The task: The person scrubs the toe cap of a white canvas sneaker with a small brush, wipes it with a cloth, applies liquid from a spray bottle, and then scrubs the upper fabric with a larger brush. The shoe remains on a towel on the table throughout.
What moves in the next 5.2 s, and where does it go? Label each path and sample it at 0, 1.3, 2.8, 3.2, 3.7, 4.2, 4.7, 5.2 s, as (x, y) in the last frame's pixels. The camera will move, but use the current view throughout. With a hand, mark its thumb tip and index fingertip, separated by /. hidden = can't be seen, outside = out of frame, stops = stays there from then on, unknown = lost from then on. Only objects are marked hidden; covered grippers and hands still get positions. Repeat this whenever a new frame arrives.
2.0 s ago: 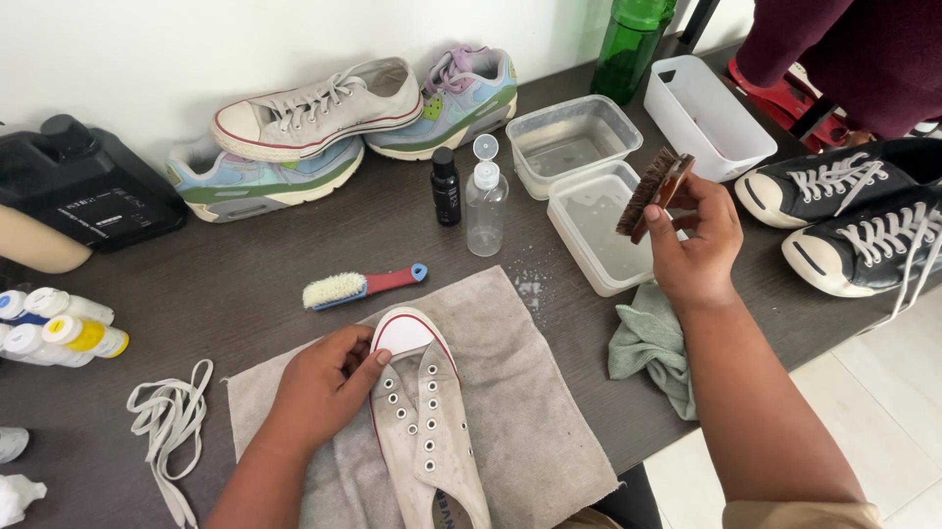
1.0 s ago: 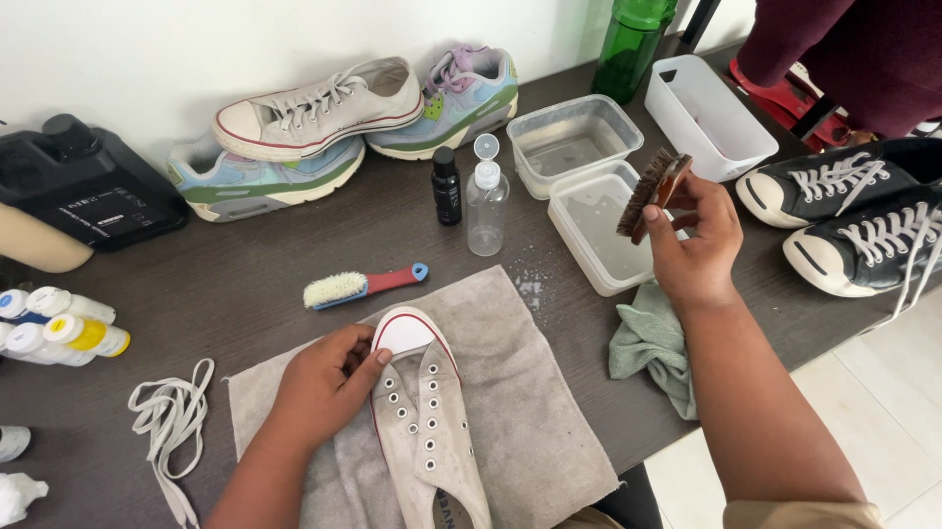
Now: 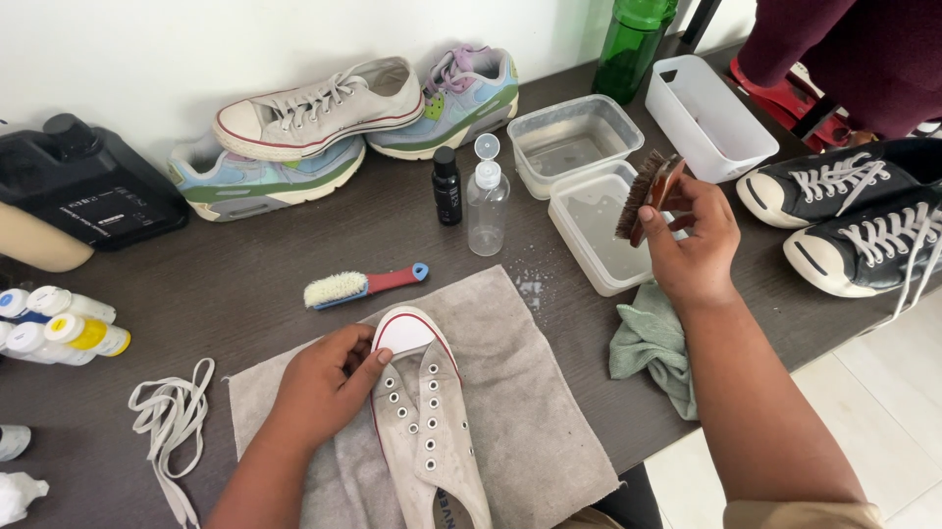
brown wooden brush with dark bristles: (651, 198) (642, 204) (610, 219) stops
right hand: (647, 208)/(671, 183) (640, 212)/(666, 175) (609, 231)/(617, 208) stops

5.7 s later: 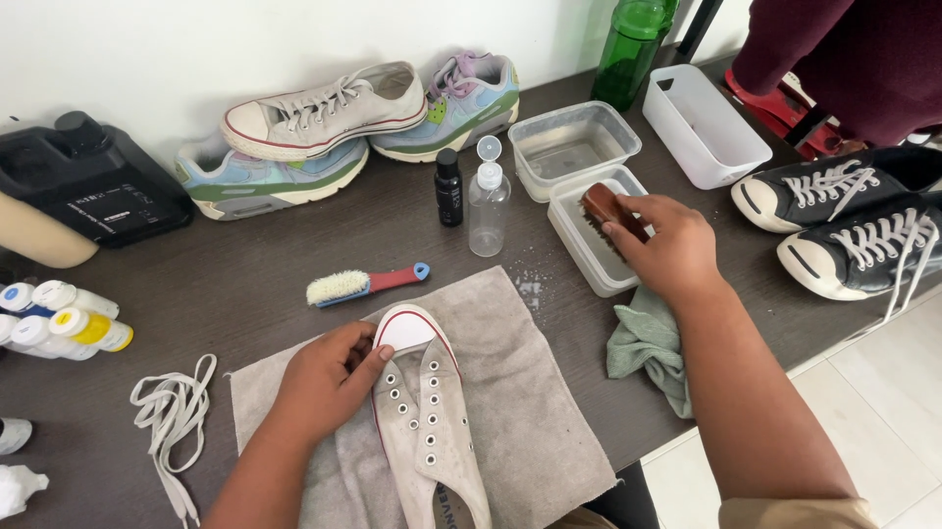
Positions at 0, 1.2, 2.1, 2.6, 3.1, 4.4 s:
brown wooden brush with dark bristles: (612, 219) (668, 192) stops
right hand: (611, 227)/(621, 201) (673, 204)/(725, 167) (681, 208)/(726, 165) stops

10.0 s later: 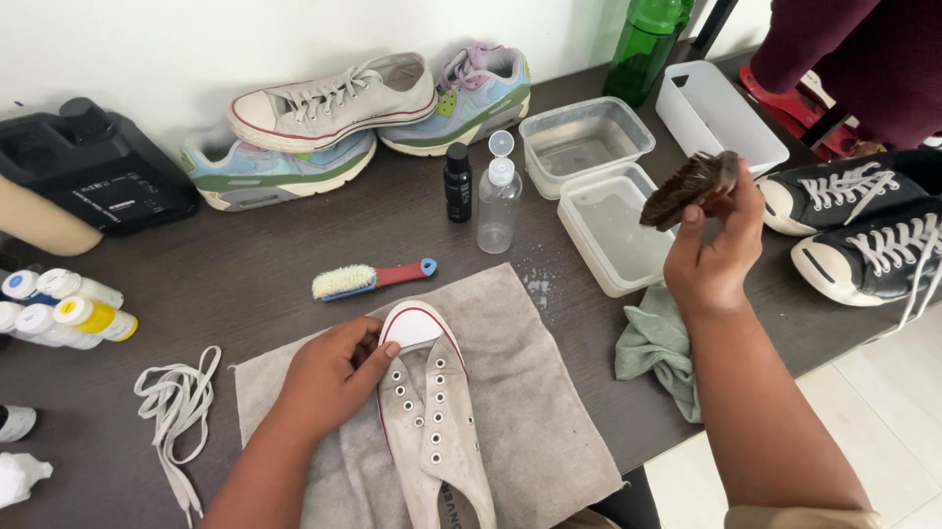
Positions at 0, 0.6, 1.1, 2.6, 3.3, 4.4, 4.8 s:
brown wooden brush with dark bristles: (689, 190) (685, 187) (684, 191) (674, 195) (665, 195) (667, 195) (675, 192)
right hand: (695, 206)/(746, 166) (690, 204)/(783, 179) (679, 207)/(745, 169) (682, 207)/(739, 167) (673, 211)/(715, 171) (674, 210)/(729, 172) (683, 211)/(734, 171)

